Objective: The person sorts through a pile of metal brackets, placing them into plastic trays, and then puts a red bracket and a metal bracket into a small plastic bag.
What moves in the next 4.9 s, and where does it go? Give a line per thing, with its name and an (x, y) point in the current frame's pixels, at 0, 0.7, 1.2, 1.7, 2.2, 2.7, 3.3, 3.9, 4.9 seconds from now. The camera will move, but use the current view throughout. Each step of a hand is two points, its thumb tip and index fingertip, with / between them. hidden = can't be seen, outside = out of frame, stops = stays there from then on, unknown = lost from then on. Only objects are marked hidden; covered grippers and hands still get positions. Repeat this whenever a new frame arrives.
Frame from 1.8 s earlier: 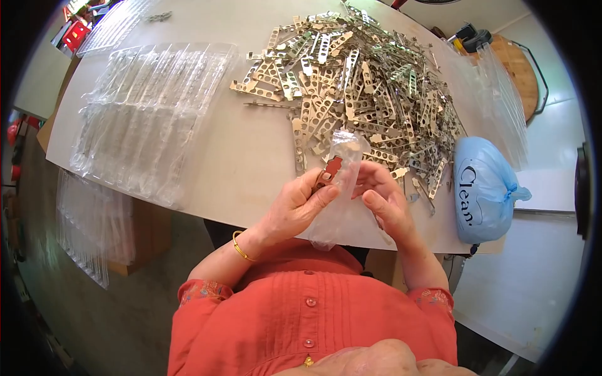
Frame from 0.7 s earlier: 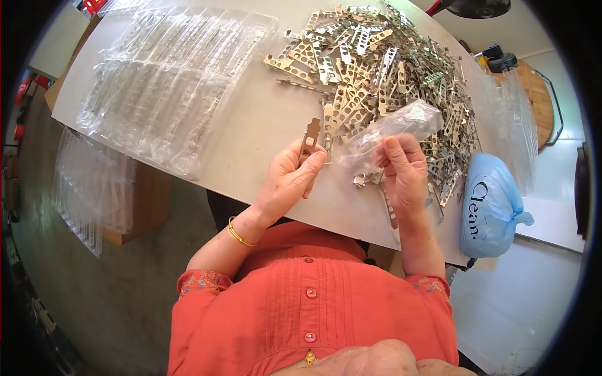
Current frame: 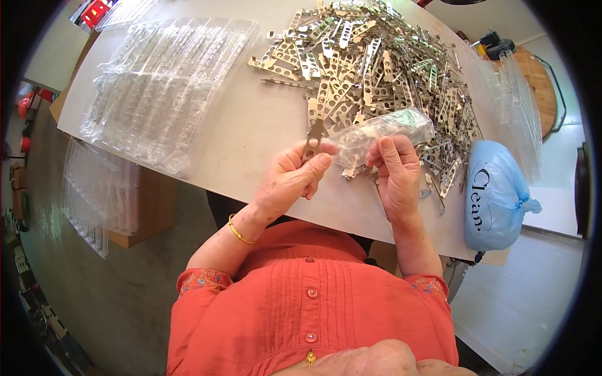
perforated metal bracket with reddish sheen: (311, 148) (299, 144) (302, 146) (303, 147) (308, 151) (315, 189) (318, 189) (322, 184) (323, 181)
small clear plastic bag: (378, 134) (371, 135) (375, 140) (377, 144) (380, 144) (378, 143) (381, 142) (368, 148) (358, 148)
left hand: (326, 153)/(333, 154) (315, 150)/(326, 149) (318, 152)/(322, 163) (317, 152)/(329, 152) (322, 157)/(325, 160) (313, 164)/(336, 180) (306, 160)/(333, 173) (313, 162)/(326, 153) (316, 178)/(326, 172)
right hand: (389, 142)/(384, 146) (383, 141)/(378, 147) (387, 144)/(382, 149) (389, 149)/(384, 153) (386, 147)/(379, 149) (387, 143)/(380, 149) (379, 150)/(375, 154) (363, 157)/(361, 161) (338, 181)/(336, 166)

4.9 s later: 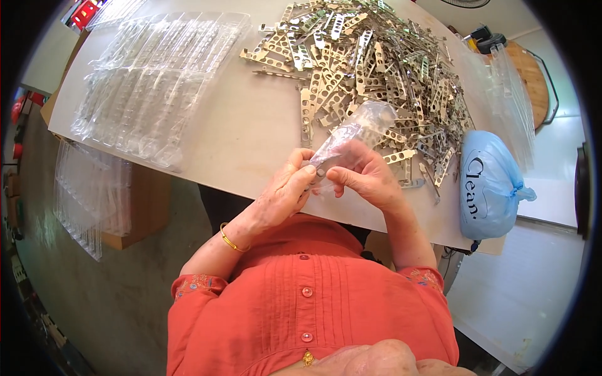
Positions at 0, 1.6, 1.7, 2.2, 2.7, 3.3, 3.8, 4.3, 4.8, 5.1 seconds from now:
perforated metal bracket with reddish sheen: (318, 171) (318, 173) (318, 171) (322, 173) (321, 181) (325, 194) (322, 185) (322, 183) (325, 182) (339, 167)
small clear plastic bag: (352, 137) (339, 161) (335, 157) (337, 168) (328, 175) (333, 190) (328, 178) (325, 181) (328, 183) (337, 171)
left hand: (311, 168)/(320, 163) (314, 167)/(321, 167) (315, 174)/(318, 175) (316, 182)/(310, 186) (307, 181)/(310, 190) (322, 196)/(326, 166) (315, 189)/(314, 185) (310, 185)/(316, 180) (316, 189)/(317, 188) (297, 163)/(296, 157)
right hand: (333, 171)/(330, 156) (316, 190)/(308, 158) (320, 192)/(313, 160) (327, 181)/(318, 162) (335, 186)/(323, 173) (330, 198)/(323, 189) (345, 200)/(334, 170) (335, 188)/(328, 175) (336, 183)/(332, 181) (362, 160)/(358, 160)

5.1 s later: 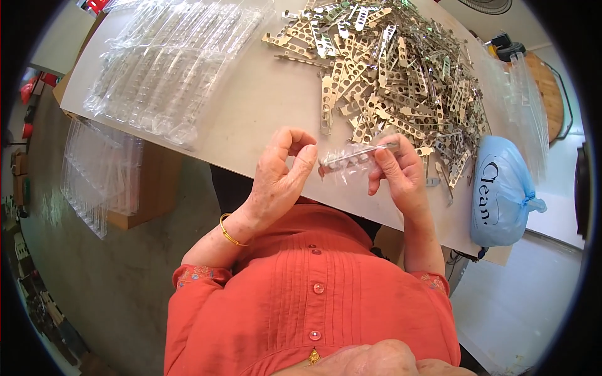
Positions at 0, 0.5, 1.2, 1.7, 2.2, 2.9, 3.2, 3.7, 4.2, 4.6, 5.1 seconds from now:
perforated metal bracket with reddish sheen: (357, 157) (365, 154) (358, 151) (360, 148) (365, 147) (362, 153) (357, 160) (360, 169) (363, 174) (350, 181) (108, 101)
small clear plastic bag: (356, 161) (360, 158) (355, 156) (353, 150) (353, 150) (358, 159) (353, 165) (355, 174) (364, 175) (351, 182) (112, 99)
left hand: (316, 149)/(315, 143) (315, 152)/(321, 145) (319, 157)/(323, 158) (315, 147)/(317, 154) (306, 151)/(304, 155) (322, 168)/(321, 151) (320, 169)/(321, 165) (321, 179)/(325, 178) (334, 175)/(335, 161) (331, 192)/(324, 186) (130, 114)/(124, 112)
right hand: (381, 152)/(377, 152) (393, 148)/(387, 150) (390, 143)/(383, 149) (389, 143)/(382, 146) (395, 143)/(390, 148) (389, 152)/(383, 152) (385, 157)/(382, 156) (367, 172)/(366, 169) (361, 174)/(364, 174) (348, 185)/(351, 177) (337, 197)/(337, 194)

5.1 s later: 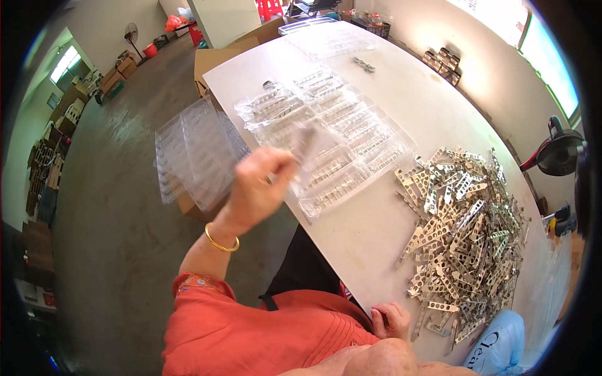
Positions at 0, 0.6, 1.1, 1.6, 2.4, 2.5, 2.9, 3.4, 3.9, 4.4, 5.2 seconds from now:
perforated metal bracket with reddish sheen: (297, 154) (276, 96) (293, 115) (297, 117) (299, 121) (299, 121) hidden hidden hidden hidden hidden
small clear plastic bag: (301, 156) (278, 98) (293, 116) (297, 117) (299, 122) (299, 122) hidden hidden hidden hidden hidden
perforated metal bracket: (409, 244) (409, 244) (409, 244) (409, 244) (409, 244) (409, 244) (409, 244) (409, 244) (408, 255) (402, 272) (402, 273)
left hand: (294, 168)/(292, 164) (271, 109)/(269, 106) (283, 127)/(282, 126) (281, 129)/(282, 128) (280, 124)/(281, 124) (282, 122)/(283, 120) (369, 223)/(372, 223) (407, 250)/(397, 239) (406, 255)/(399, 256) (401, 271)/(398, 275) (400, 270)/(398, 275)

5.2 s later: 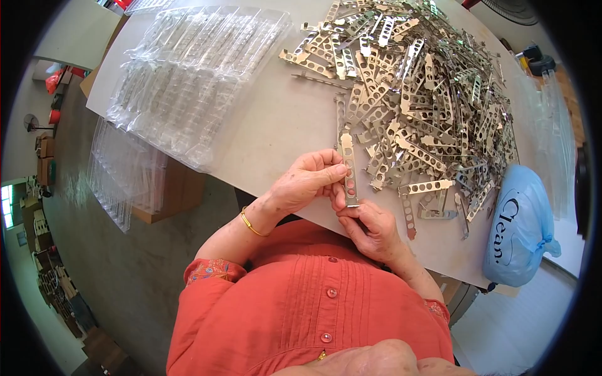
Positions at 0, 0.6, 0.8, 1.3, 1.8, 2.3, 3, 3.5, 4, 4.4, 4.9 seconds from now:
perforated metal bracket: (349, 169) (344, 168) (343, 167) (356, 188) (366, 194) (364, 194) (374, 193) (362, 186) (335, 175) (331, 174) (336, 177)
perforated metal bracket: (355, 102) (355, 102) (355, 102) (355, 102) (355, 102) (357, 100) (306, 179) (306, 165) (311, 161) (308, 166) (307, 169)
left hand: (346, 166)/(348, 172) (336, 162)/(345, 169) (335, 161)/(344, 168) (352, 190)/(353, 195) (345, 142)/(340, 140) (355, 107)/(342, 106) (305, 165)/(303, 167) (307, 168)/(294, 171) (320, 168)/(303, 170) (317, 172)/(305, 173) (324, 179)/(311, 180)
right hand: (346, 220)/(345, 213) (346, 220)/(346, 215) (348, 218)/(347, 212) (356, 211)/(355, 205) (355, 213)/(357, 212) (352, 214)/(356, 214) (365, 205)/(367, 203) (353, 205)/(354, 205) (331, 193)/(330, 196) (329, 187)/(326, 189) (339, 185)/(332, 190)

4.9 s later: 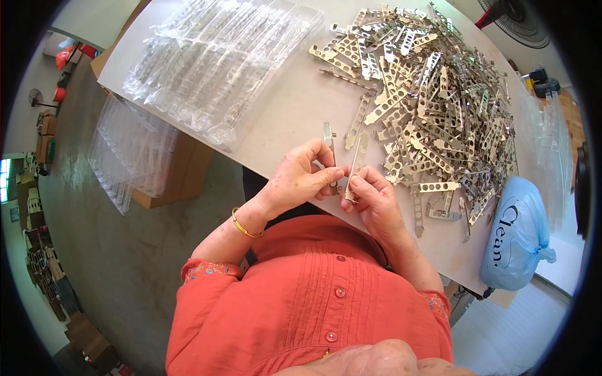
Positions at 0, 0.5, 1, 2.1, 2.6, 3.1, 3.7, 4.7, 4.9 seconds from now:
perforated metal bracket: (357, 167) (367, 167) (369, 168) (383, 167) (386, 165) (373, 166) (369, 167) stops
perforated metal bracket: (330, 157) (345, 158) (347, 158) (362, 179) (361, 162) (358, 159) stops
left hand: (343, 170)/(330, 170) (347, 159)/(338, 145) (344, 157)/(341, 145) (377, 184)/(368, 180) (367, 167)/(361, 164) (355, 160)/(355, 156) (355, 161)/(355, 158) (352, 157)/(354, 161) (352, 156)/(354, 160)
right hand: (357, 176)/(351, 181) (363, 183)/(360, 183) (366, 181)/(363, 184) (373, 189)/(363, 182) (378, 180)/(367, 175) (370, 180)/(368, 173) (364, 183)/(365, 178) (360, 184)/(362, 181) (360, 184)/(361, 180)

